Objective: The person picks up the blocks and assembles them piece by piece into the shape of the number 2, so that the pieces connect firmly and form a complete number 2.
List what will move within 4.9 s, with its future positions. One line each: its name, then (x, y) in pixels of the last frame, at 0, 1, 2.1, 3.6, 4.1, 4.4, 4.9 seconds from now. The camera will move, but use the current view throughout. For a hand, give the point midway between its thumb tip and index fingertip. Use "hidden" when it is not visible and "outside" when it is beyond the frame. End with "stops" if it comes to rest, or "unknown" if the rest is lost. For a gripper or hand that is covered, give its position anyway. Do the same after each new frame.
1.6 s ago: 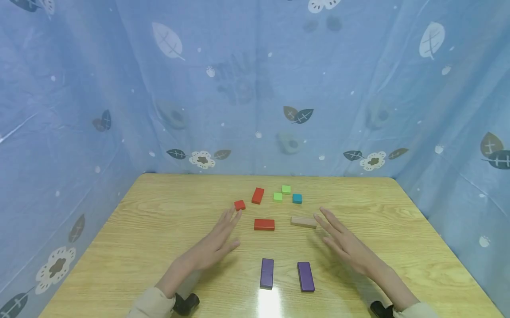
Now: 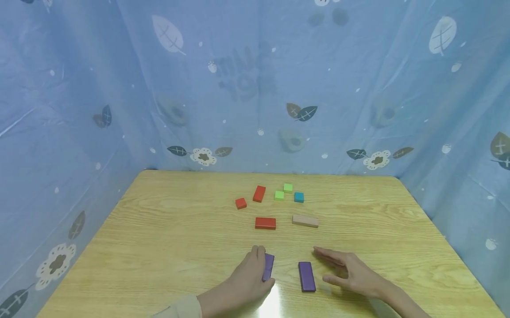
purple rectangular block: (268, 268) (261, 260) (263, 263) stops
purple rectangular block: (307, 276) (307, 276) (307, 276) (301, 256) (294, 258) (291, 260) (287, 260)
left hand: (269, 268) (259, 263) (261, 267) stops
right hand: (321, 263) (321, 264) (317, 258) (300, 261) (292, 264) (288, 265) (287, 265)

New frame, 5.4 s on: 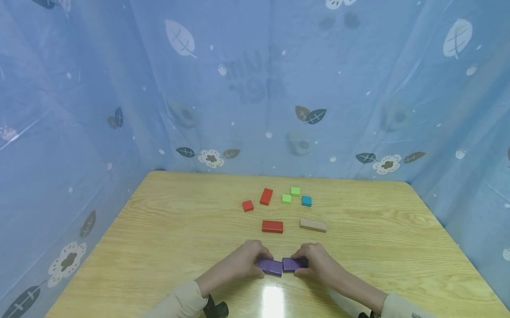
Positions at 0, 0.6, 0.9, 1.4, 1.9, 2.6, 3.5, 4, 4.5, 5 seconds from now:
red rectangular block: (273, 226) (273, 226) (273, 226) (274, 226) (276, 224) (274, 233) (275, 244) stops
left hand: (269, 271) (270, 235) (275, 228) (277, 229) (278, 229) (274, 239) (275, 250) (275, 246) (270, 265) (268, 261)

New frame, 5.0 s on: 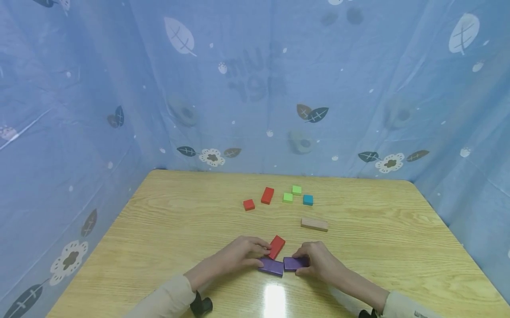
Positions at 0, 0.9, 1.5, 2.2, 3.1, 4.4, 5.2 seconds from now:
plain wooden block: (315, 224) (315, 224) (315, 224) (314, 224) (308, 211) (287, 223) (283, 227)
right hand: (296, 269) (298, 244) (322, 208) (315, 227) (310, 212) (288, 224) (284, 229)

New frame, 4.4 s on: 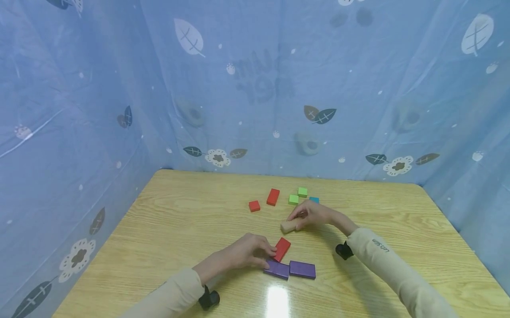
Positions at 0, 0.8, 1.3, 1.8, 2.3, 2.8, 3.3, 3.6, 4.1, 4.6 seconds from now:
right hand: (294, 226) (289, 231) (289, 231) (291, 233) (291, 234) (291, 233) (289, 232) (289, 232) (291, 222) (314, 190)

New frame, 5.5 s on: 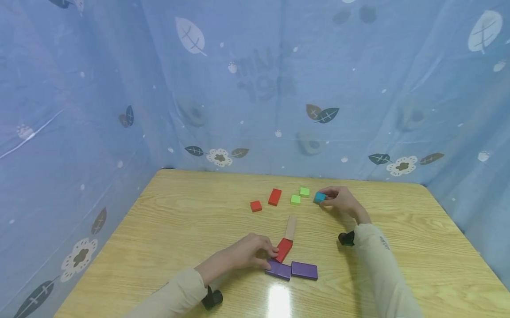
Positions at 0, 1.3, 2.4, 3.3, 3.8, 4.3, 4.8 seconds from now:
small teal square block: (320, 198) (294, 180) (283, 210) (282, 209) (287, 211) stops
right hand: (322, 199) (296, 182) (284, 211) (281, 211) (286, 211) (287, 206) (298, 180)

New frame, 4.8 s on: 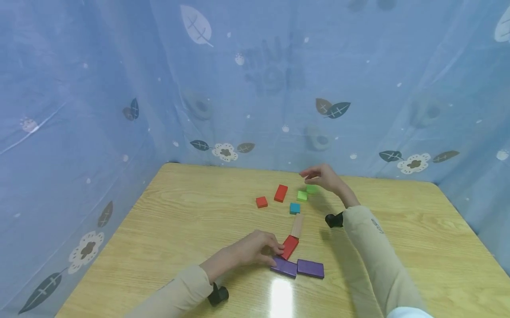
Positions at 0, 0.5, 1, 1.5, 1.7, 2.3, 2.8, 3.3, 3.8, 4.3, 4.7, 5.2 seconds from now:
small lime green square block: (302, 195) (302, 195) (302, 195) (302, 195) (302, 195) (302, 195) (304, 190) (299, 185) (282, 203) (285, 203) stops
left hand: (282, 262) (282, 261) (282, 261) (282, 261) (282, 261) (291, 239) (306, 198) (295, 190) (283, 205) (281, 208) (281, 207) (285, 206)
right hand: (305, 177) (311, 228) (315, 274) (315, 278) stops

